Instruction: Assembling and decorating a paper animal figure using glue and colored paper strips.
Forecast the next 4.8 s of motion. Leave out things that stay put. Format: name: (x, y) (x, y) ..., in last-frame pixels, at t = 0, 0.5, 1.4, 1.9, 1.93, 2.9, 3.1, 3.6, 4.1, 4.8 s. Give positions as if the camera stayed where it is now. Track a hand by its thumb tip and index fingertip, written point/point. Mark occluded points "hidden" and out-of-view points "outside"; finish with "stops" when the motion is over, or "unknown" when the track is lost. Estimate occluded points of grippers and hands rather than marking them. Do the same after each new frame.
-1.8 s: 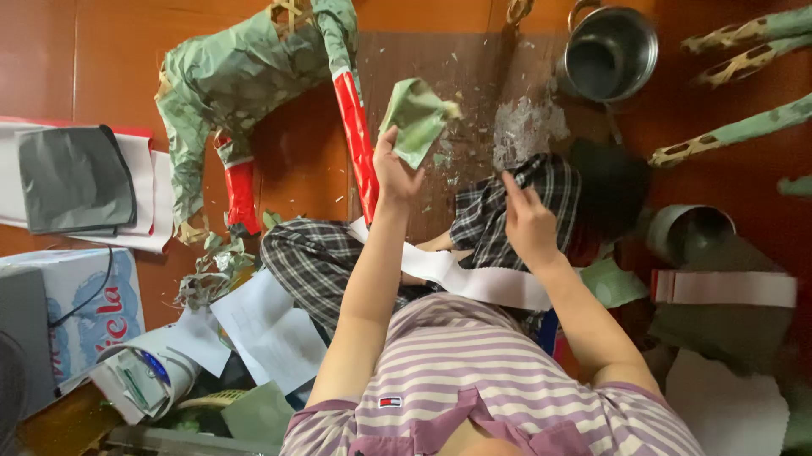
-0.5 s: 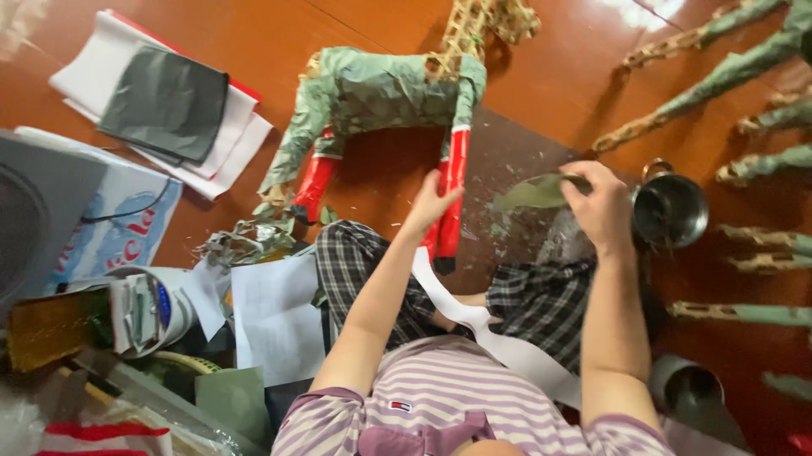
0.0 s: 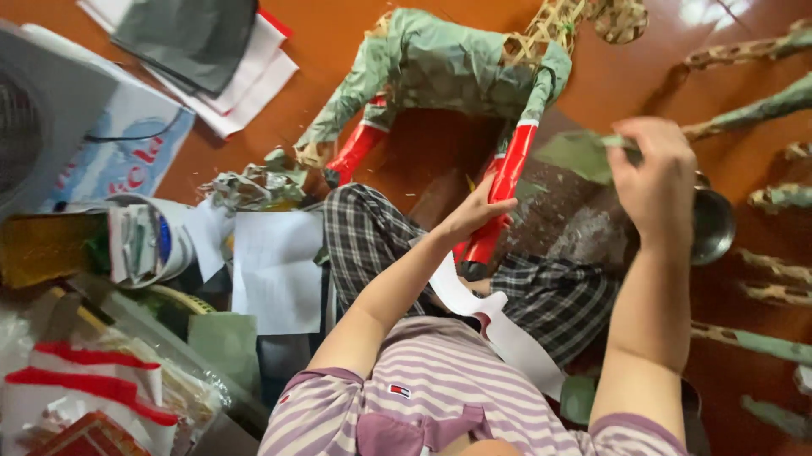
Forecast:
paper-covered bamboo horse figure: (454, 73) (490, 65) (498, 59) (496, 60) (494, 59) (501, 69) (489, 72) (513, 109) (534, 168) (604, 124)
green paper piece: (577, 153) (532, 80) (558, 76) (555, 81) (554, 79) (535, 76) (527, 79) (556, 105) hidden hidden
red and white paper strip: (495, 319) (495, 319) (495, 319) (495, 319) (495, 319) (495, 319) (495, 319) (495, 319) (495, 319) (505, 388)
red and white paper strip: hidden hidden hidden hidden hidden (518, 280) (518, 280) (518, 280) (518, 280) (563, 392)
left hand: (516, 202)/(511, 176) (504, 201)/(498, 174) (560, 89)/(572, 47) (552, 75)/(563, 39) (552, 73)/(564, 37) (505, 111)/(513, 34) (404, 122)/(383, 77) (333, 146)/(349, 144) (472, 227)/(478, 211) (477, 285)/(470, 258)
right hand: (618, 147)/(621, 137) (554, 53)/(559, 52) (584, 47)/(603, 29) (543, 109)/(586, 47) (543, 110)/(585, 44) (544, 104)/(586, 31) (550, 117)/(576, 60) (511, 272)/(523, 247) (681, 292)/(644, 270) (477, 343)/(491, 311)

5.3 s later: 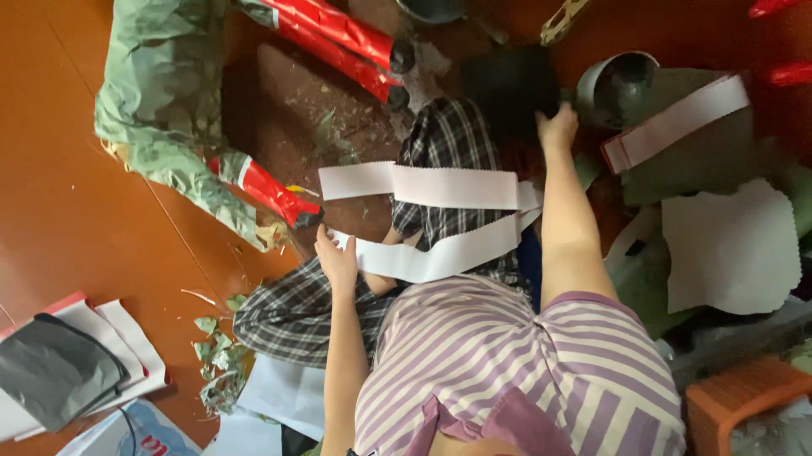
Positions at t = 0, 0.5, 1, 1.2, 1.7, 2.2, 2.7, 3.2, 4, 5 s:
paper-covered bamboo horse figure: (171, 70) (171, 70) (171, 70) (171, 70) (171, 70) (171, 70) (171, 70) (171, 70) (171, 70) (164, 197)
black paper square: hidden hidden hidden hidden (435, 135) (377, 183) (404, 236) (400, 232) (282, 211) (249, 220)
black paper sheet: (510, 91) (502, 90) (509, 84) (507, 87) (470, 138) (379, 171) (420, 220) (464, 90) (471, 100) (471, 100)
red and white paper strip: (431, 261) (441, 253) (438, 247) (441, 246) (312, 279) stops
left hand: (354, 237)/(316, 224) (363, 222)/(353, 209) (357, 230)/(350, 221) (357, 229)/(351, 219) (413, 219)/(423, 214) (344, 209)/(347, 196) (372, 232)/(377, 221) (360, 230)/(367, 221) (254, 229)/(266, 212) (241, 239)/(266, 209)
right hand: (537, 111)/(556, 103) (548, 106)/(551, 113) (556, 105)/(567, 87) (559, 98)/(562, 91) (411, 156)/(414, 153) (432, 223)/(453, 231) (393, 176)/(397, 97) (497, 73)/(499, 53) (326, 160)/(326, 151) (262, 210)/(259, 205)

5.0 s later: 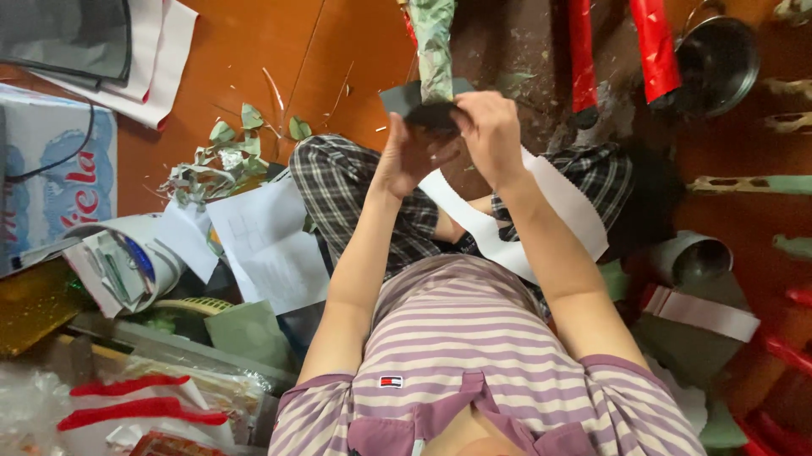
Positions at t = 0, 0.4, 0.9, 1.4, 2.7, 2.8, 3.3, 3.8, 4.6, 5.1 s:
paper-covered bamboo horse figure: (433, 25) (431, 28) (427, 18) (434, 12) outside (440, 3) outside outside outside outside
black paper square: (425, 105) (425, 100) (439, 113) (450, 118) (446, 111) (445, 113) (447, 116) (433, 113) (415, 117) (411, 118)
red and white paper strip: (480, 228) (480, 228) (480, 228) (480, 228) (480, 228) (480, 228) (480, 228) (480, 228) (527, 192) (742, 103)
left hand: (395, 111)/(437, 108) (433, 112)/(435, 105) (436, 101)/(440, 95) (442, 85)/(436, 71) (436, 85)/(435, 68) (431, 82)/(434, 67) (438, 85)/(444, 67) (440, 86)/(440, 89) (419, 87)/(419, 87) (411, 92)/(412, 87)
right hand: (453, 111)/(457, 104) (448, 92)/(460, 93) (449, 99)/(460, 93) (443, 82)/(459, 85) (441, 83)/(472, 43) (432, 71)/(461, 28) (408, 44)/outside (486, 126)/(500, 103) (453, 157)/(455, 149) outside

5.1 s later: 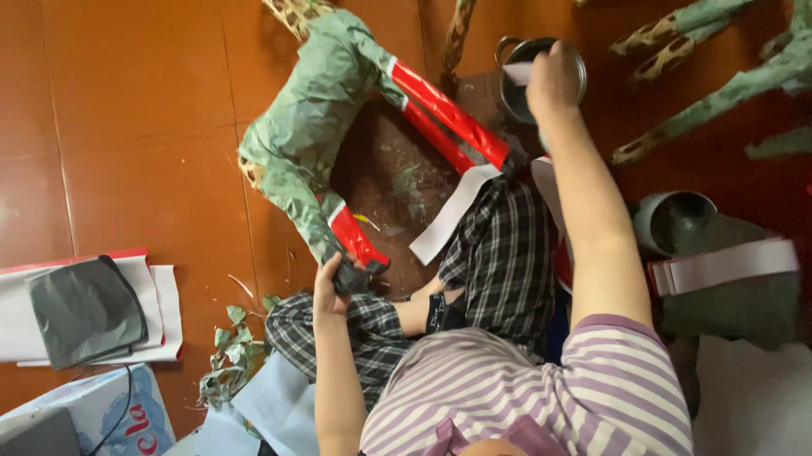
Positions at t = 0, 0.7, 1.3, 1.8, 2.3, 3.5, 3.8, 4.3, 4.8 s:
paper-covered bamboo horse figure: (317, 108) (283, 159) (227, 267) (219, 256) (219, 256) (219, 256) (205, 258) (189, 267) (195, 272)
black paper square: (346, 272) (367, 277) (374, 306) (377, 293) (379, 281) (379, 281) (371, 291) stops
red and white paper strip: (543, 171) (516, 180) (373, 304) (387, 286) (372, 263) (375, 293) (363, 309) (333, 275) (308, 281)
left hand: (337, 255)/(339, 249) (342, 257)/(362, 258) (305, 291)/(338, 275) (340, 280)/(349, 281) (343, 275)/(352, 272) (347, 278)/(345, 267) (340, 281)/(351, 269) (356, 282)/(352, 268) (351, 277)/(364, 265)
right hand: (542, 67)/(545, 64) (508, 121)/(494, 112) (358, 292)/(335, 299) (405, 294)/(415, 310) (372, 252)/(376, 248) (360, 264)/(362, 260) (358, 268)/(358, 265) (396, 183)/(404, 170) (324, 298)/(329, 250)

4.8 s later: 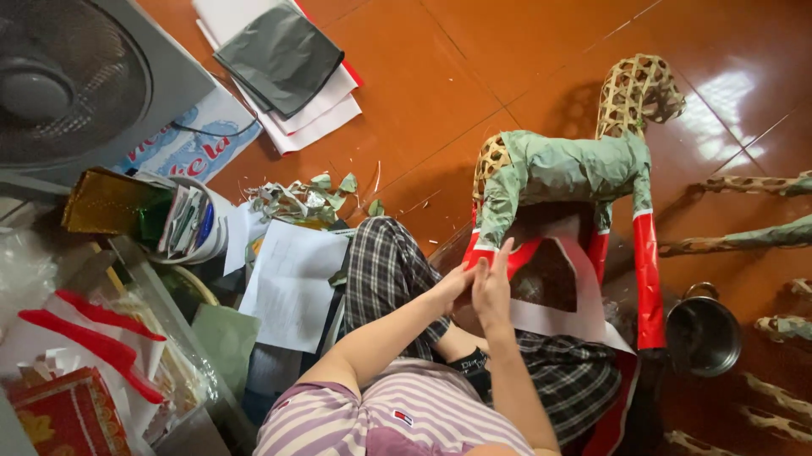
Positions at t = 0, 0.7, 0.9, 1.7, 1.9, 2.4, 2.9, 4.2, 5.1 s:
paper-covered bamboo horse figure: (568, 168) (569, 167) (566, 166) (575, 175) (590, 183) (591, 184) (572, 194) (564, 177) (573, 172)
red and white paper strip: (552, 247) (469, 253) (435, 233) (558, 256) (541, 257) (538, 263) (489, 261) (531, 253) (469, 197)
left hand: (483, 260)/(494, 265) (465, 259)/(441, 223) (421, 214)/(395, 188) (488, 261)/(491, 255) (497, 273)/(498, 264) (499, 266)/(488, 242) (500, 279)/(487, 245) (496, 249)/(476, 213) (470, 181)/(454, 150)
right hand: (480, 252)/(514, 234) (484, 247)/(475, 243) (485, 241)/(481, 238) (507, 253)/(511, 249) (544, 262)/(549, 259) (502, 258)/(512, 247) (488, 240)/(481, 241) (508, 244)/(504, 242) (488, 213)/(499, 206)

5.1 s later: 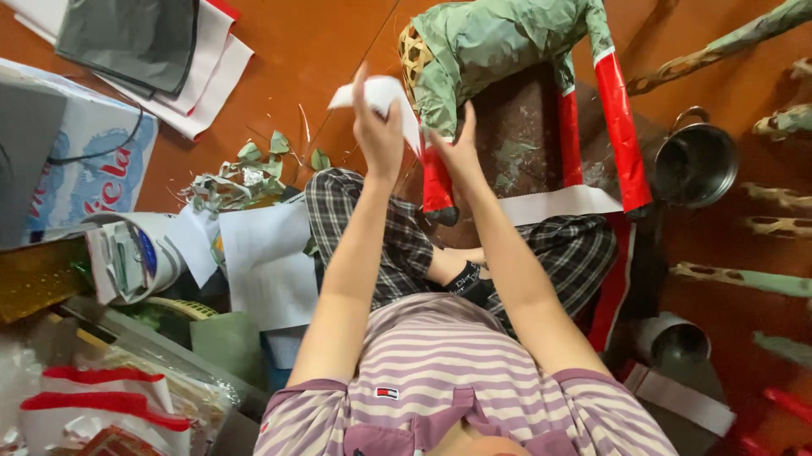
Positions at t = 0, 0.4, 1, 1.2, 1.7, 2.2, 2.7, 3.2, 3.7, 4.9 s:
paper-covered bamboo horse figure: (507, 41) (493, 42) (500, 45) (503, 47) (507, 46) (515, 42) (518, 35) (520, 41) (520, 42) outside
black paper square: (441, 217) (436, 218) (444, 224) (446, 225) (450, 225) (448, 234) (446, 228) (455, 230) (453, 229) hidden
red and white paper strip: (403, 120) (470, 128) (469, 140) (465, 144) (444, 181) (443, 181) (443, 176) (448, 182) (448, 179) (412, 102)
left hand: (395, 103)/(360, 74) (444, 125)/(424, 93) (451, 147)/(446, 138) (458, 154)/(441, 138) (456, 154)/(422, 125) (426, 155)/(396, 135) (414, 108)/(416, 102) (427, 123)/(437, 126) (430, 126)/(429, 125) (322, 158)/(283, 107)
right hand: (432, 129)/(441, 114) (468, 133)/(466, 142) (483, 134)/(485, 131) (484, 137)/(485, 136) (451, 105)/(442, 117) (455, 118)/(434, 123) (460, 131)/(446, 128) (463, 131)/(446, 134) (463, 137)/(440, 145) (425, 135)/(406, 90)

